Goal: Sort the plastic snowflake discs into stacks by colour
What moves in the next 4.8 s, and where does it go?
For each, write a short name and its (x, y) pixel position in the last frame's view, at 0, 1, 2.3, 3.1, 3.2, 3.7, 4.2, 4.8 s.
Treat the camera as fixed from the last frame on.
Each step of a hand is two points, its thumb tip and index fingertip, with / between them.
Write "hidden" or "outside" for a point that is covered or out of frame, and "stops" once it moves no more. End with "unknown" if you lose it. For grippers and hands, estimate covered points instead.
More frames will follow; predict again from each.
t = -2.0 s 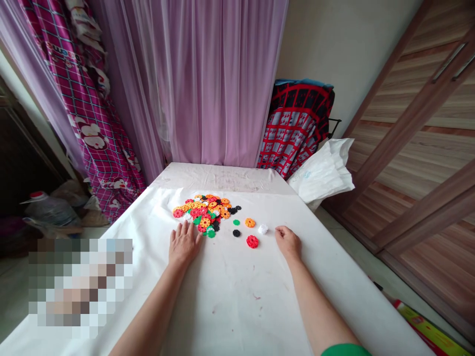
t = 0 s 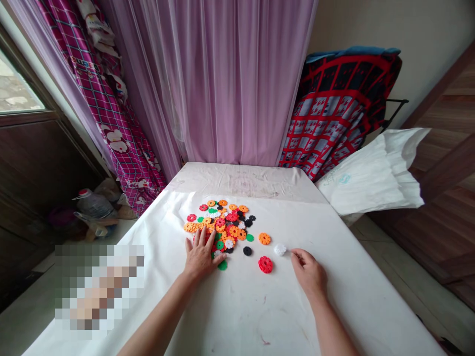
left hand: (223, 253)/(214, 231) (197, 257)/(193, 240) (192, 257)/(192, 244) stops
right hand: (293, 254)/(291, 252) (245, 271)/(240, 271) (236, 240)/(240, 227) (268, 241)/(267, 227) (268, 240)/(267, 227) (238, 242)/(236, 240) (231, 256)/(229, 257) (235, 250)/(235, 244)

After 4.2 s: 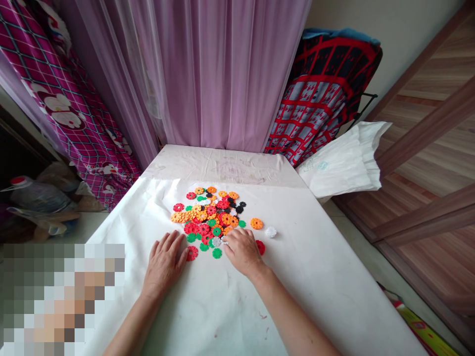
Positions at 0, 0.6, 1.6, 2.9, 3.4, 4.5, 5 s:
orange snowflake disc: hidden (229, 233) (257, 221) hidden hidden hidden hidden
orange snowflake disc: hidden hidden (233, 223) (233, 223) (248, 212) hidden hidden
right hand: (225, 245)/(223, 246) (228, 238)/(227, 233) (258, 226)/(257, 219) (234, 230)/(232, 220) (248, 218)/(247, 213) (249, 217)/(246, 214) (230, 226)/(226, 218)

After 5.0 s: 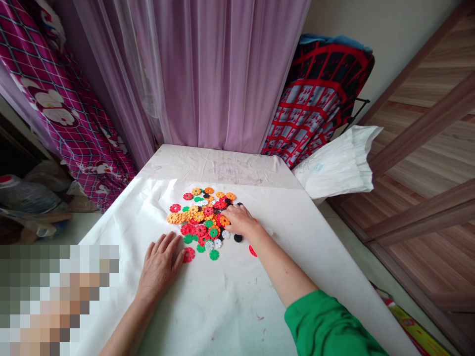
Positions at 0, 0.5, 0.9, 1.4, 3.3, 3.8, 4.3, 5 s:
stack of orange snowflake discs: (252, 226) (252, 226) (252, 226) (252, 226) (267, 189) stops
orange snowflake disc: hidden (237, 211) (254, 220) hidden hidden hidden hidden hidden
right hand: (227, 226)/(223, 219) (237, 220)/(235, 210) (255, 226)/(252, 216) (256, 231)/(244, 222) (268, 197)/(263, 191) (265, 195)/(263, 190) (281, 203)/(280, 202) (276, 249)/(272, 244)

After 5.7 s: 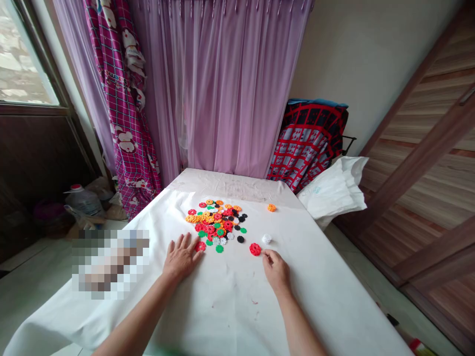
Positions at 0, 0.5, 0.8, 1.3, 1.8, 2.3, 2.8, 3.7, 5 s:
white snowflake disc: (230, 235) (230, 235) (230, 235) (231, 235) (267, 229) (272, 236) hidden hidden hidden
green snowflake disc: hidden hidden (221, 247) (221, 247) (221, 247) (221, 247) (221, 247) (221, 247) (259, 243)
red snowflake disc: hidden hidden hidden hidden hidden hidden (231, 224) (224, 229) (260, 248)
left hand: (202, 250)/(199, 237) (222, 245)/(219, 229) (215, 228)/(210, 217) (203, 221)/(202, 215) (204, 221)/(203, 215) (204, 221)/(203, 215) (201, 220)/(201, 214) (200, 219)/(199, 212) (216, 238)/(214, 219)
right hand: (266, 256)/(261, 253) (249, 259)/(241, 258) (240, 252)/(233, 252) (231, 237)/(229, 235) (264, 231)/(265, 226) (270, 237)/(270, 231) (258, 231)/(253, 229) (223, 230)/(223, 228) (261, 251)/(261, 245)

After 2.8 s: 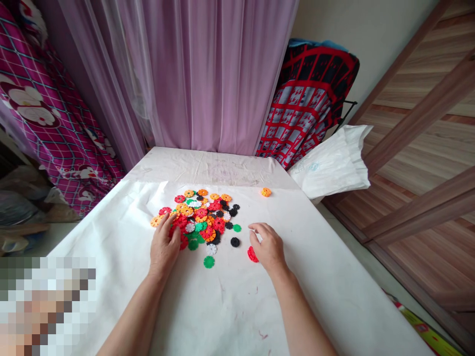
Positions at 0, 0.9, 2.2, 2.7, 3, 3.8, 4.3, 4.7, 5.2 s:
green snowflake disc: (209, 262) (209, 262) (257, 243) (253, 244) (253, 244) (248, 244) (221, 245) stops
red snowflake disc: (220, 224) (211, 231) (259, 251) (257, 251) (258, 251) (253, 251) (256, 249) (258, 252) hidden
left hand: (177, 225)/(176, 215) (175, 223)/(173, 212) (201, 245)/(195, 219) (195, 236)/(189, 216) (195, 235)/(189, 216) (194, 234)/(188, 216) (194, 234)/(189, 216) (194, 234)/(189, 216) (183, 227)/(182, 216)
right hand: (255, 230)/(248, 227) (209, 233)/(208, 229) (260, 254)/(260, 246) (258, 256)/(256, 246) (252, 249)/(252, 238) (244, 246)/(241, 238) (263, 250)/(260, 243) (260, 257)/(255, 246) (245, 240)/(238, 235)

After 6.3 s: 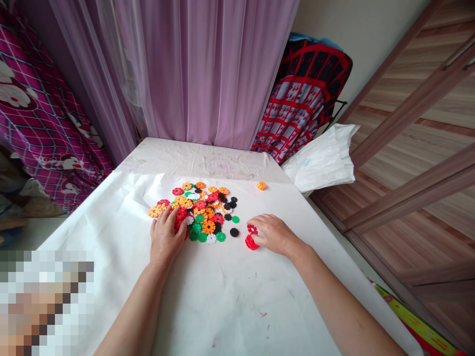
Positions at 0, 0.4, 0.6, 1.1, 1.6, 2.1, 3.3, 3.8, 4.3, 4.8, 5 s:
red snowflake disc: (252, 229) (253, 240) (252, 241) hidden hidden hidden hidden hidden hidden hidden hidden
red snowflake disc: hidden hidden hidden (218, 219) (218, 220) (233, 216) (252, 241) hidden hidden hidden hidden
red snowflake disc: hidden hidden hidden (213, 197) (213, 197) (213, 197) (213, 197) (212, 196) (244, 214) (253, 239) (252, 240)
right hand: (255, 235)/(247, 229) (257, 246)/(246, 236) (259, 247)/(242, 236) (259, 248)/(250, 245) (223, 227)/(215, 220) (235, 223)/(229, 212) (223, 207)/(217, 204) (214, 201)/(209, 195) (243, 221)/(238, 213) (255, 245)/(250, 236) (254, 249)/(244, 232)

